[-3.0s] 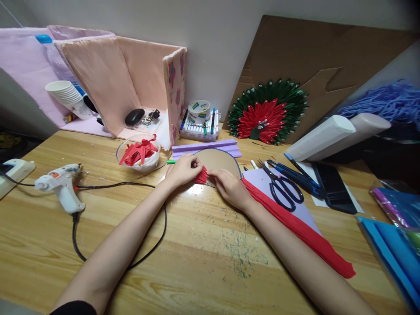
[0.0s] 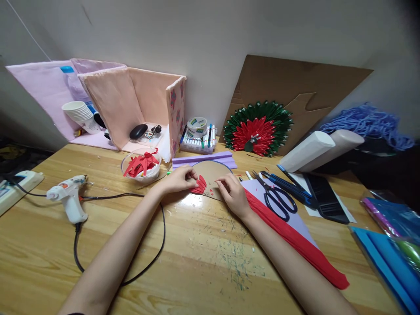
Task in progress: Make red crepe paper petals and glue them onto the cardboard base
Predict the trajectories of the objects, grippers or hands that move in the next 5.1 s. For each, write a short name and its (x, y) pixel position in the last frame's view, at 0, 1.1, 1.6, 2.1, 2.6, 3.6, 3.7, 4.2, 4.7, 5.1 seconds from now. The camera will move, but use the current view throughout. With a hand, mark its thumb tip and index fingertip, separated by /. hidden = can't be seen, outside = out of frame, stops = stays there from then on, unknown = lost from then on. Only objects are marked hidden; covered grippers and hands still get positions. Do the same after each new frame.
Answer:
fan-shaped cardboard base with red petals: (210, 177) (227, 170) stops
long red crepe paper strip: (295, 239) (295, 239) (295, 239) (295, 239) (295, 239) (295, 239) (295, 239) (295, 239) (295, 239) (262, 221)
left hand: (198, 185)/(197, 181) (225, 182)/(227, 187) (216, 175)/(215, 183) (224, 181)/(223, 179) (220, 175)/(225, 175) (229, 180)/(228, 184) (228, 181)/(227, 184) (226, 176)/(225, 180) (230, 181)/(228, 182) (217, 182)/(222, 182)
right hand: (219, 182)/(216, 184) (225, 177)/(230, 184) (235, 171)/(233, 178) (232, 175)/(226, 176) (229, 176)/(225, 178) (229, 175)/(232, 182) (228, 176)/(231, 183) (232, 177)/(231, 176) (231, 182)/(231, 184) (240, 178)/(236, 186)

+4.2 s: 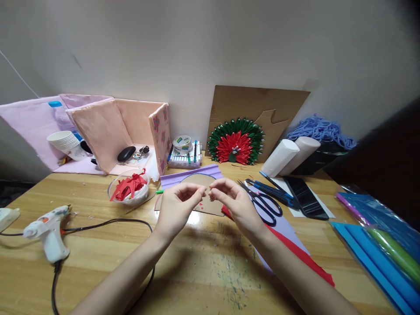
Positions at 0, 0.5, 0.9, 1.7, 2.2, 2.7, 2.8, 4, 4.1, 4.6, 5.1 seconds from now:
fan-shaped cardboard base with red petals: (202, 186) (202, 186) (202, 186) (202, 186) (202, 186) (202, 186) (202, 186) (199, 194) (198, 191) (203, 178) (204, 178)
long red crepe paper strip: (283, 242) (283, 242) (252, 230) (284, 228) stops
white hot glue gun: (49, 229) (49, 229) (49, 229) (49, 229) (45, 235) (36, 222) (39, 221) (42, 217) stops
left hand: (207, 190)/(207, 193) (210, 193)/(210, 195) (201, 196)/(206, 196) (184, 238)/(185, 239) (64, 257)/(36, 265) (30, 250)/(34, 243) (30, 250)/(33, 244) (184, 185)/(179, 185) (188, 186)/(181, 183) (180, 171)/(186, 177) (179, 173)/(186, 180)
right hand: (211, 189)/(211, 189) (210, 194)/(211, 196) (221, 189)/(220, 197) (262, 191)/(265, 177) (126, 254)/(121, 239) (76, 276)/(69, 264) (76, 279)/(69, 264) (217, 195)/(219, 189) (217, 191)/(217, 186) (236, 172)/(238, 158) (218, 190)/(216, 191)

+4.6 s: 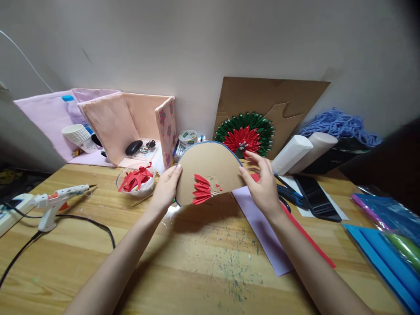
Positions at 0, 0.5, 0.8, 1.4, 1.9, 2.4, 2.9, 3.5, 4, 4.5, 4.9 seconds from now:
left hand: (184, 164)/(190, 171) (183, 166)/(191, 174) (185, 168)/(190, 179) (183, 167)/(191, 173) (185, 166)/(192, 173) (183, 166)/(190, 175) (186, 168)/(189, 179) (183, 166)/(189, 172) (192, 172)/(194, 183) (182, 166)/(185, 178) (181, 166)/(185, 177)
right hand: (242, 167)/(245, 153) (222, 185)/(220, 186) (220, 186)/(218, 188) (222, 186)/(220, 190) (227, 184)/(224, 190) (221, 187)/(219, 188) (223, 187)/(222, 194) (225, 186)/(223, 191) (221, 186)/(219, 192) (226, 188)/(225, 191) (225, 189)/(223, 191)

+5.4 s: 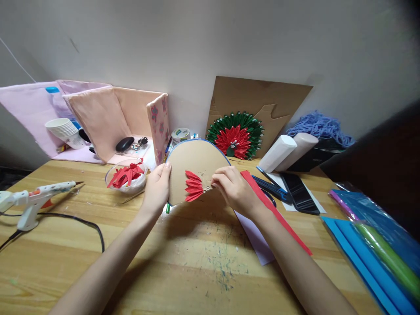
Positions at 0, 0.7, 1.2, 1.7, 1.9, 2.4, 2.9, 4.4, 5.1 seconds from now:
fan-shaped cardboard base with red petals: (196, 168) (195, 171) (194, 169) (153, 142) (118, 131) (72, 128) (104, 139) (125, 128) (127, 130)
left hand: (173, 162)/(180, 171) (173, 164)/(177, 176) (172, 163)/(175, 174) (121, 144)/(135, 148) (73, 138)/(93, 138) (17, 141)/(45, 144) (62, 140)/(84, 147) (73, 134)/(96, 136) (76, 133)/(95, 146)
right hand: (215, 182)/(212, 185) (213, 182)/(212, 188) (214, 180)/(215, 186) (213, 176)/(215, 175) (180, 174)/(181, 172) (123, 170)/(119, 172) (88, 183)/(95, 183) (126, 148)/(123, 152) (130, 150)/(130, 151)

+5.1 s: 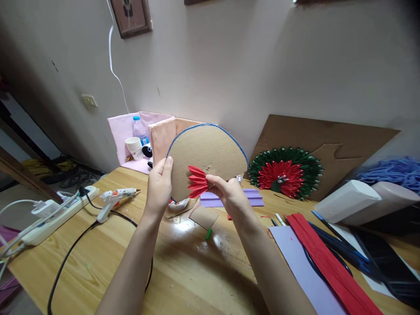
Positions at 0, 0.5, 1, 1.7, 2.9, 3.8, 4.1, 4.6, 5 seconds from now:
fan-shaped cardboard base with red petals: (205, 158) (203, 159) (200, 157) (198, 157) (194, 160) (196, 164) (195, 165) (196, 167) (184, 158)
left hand: (172, 157)/(179, 168) (172, 157)/(179, 164) (169, 157)/(177, 164) (169, 157)/(174, 166) (168, 157)/(174, 168) (171, 158)/(177, 167) (172, 159)/(178, 169) (174, 159)/(179, 167) (156, 155)/(163, 161)
right hand: (206, 175)/(201, 175) (206, 175)/(203, 176) (212, 173)/(209, 181) (215, 172)/(213, 177) (213, 176)/(211, 179) (211, 183)/(209, 186) (208, 182)/(209, 187) (210, 179)/(210, 186) (227, 171)/(225, 175)

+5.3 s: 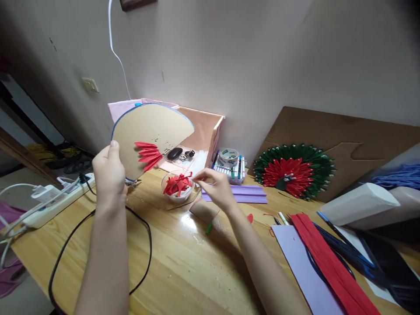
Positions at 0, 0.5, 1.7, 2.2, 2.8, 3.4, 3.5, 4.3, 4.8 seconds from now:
fan-shaped cardboard base with red petals: (150, 136) (169, 139) (231, 167) (249, 173) (276, 160) (248, 169) (249, 170) (242, 170) (319, 212)
left hand: (115, 140)/(129, 143) (138, 140)/(148, 145) (206, 162)/(193, 151) (228, 183)/(224, 179) (217, 169)/(213, 163) (250, 193)/(245, 201) (250, 193)/(245, 201) (248, 192)/(239, 213) (266, 250)/(268, 232)
right hand: (196, 179)/(194, 181) (177, 182)/(173, 174) (247, 186)/(243, 199) (263, 197)/(250, 205) (293, 186)/(280, 190) (265, 196)/(257, 199) (263, 196)/(256, 199) (259, 201)/(251, 196) (352, 254)/(347, 245)

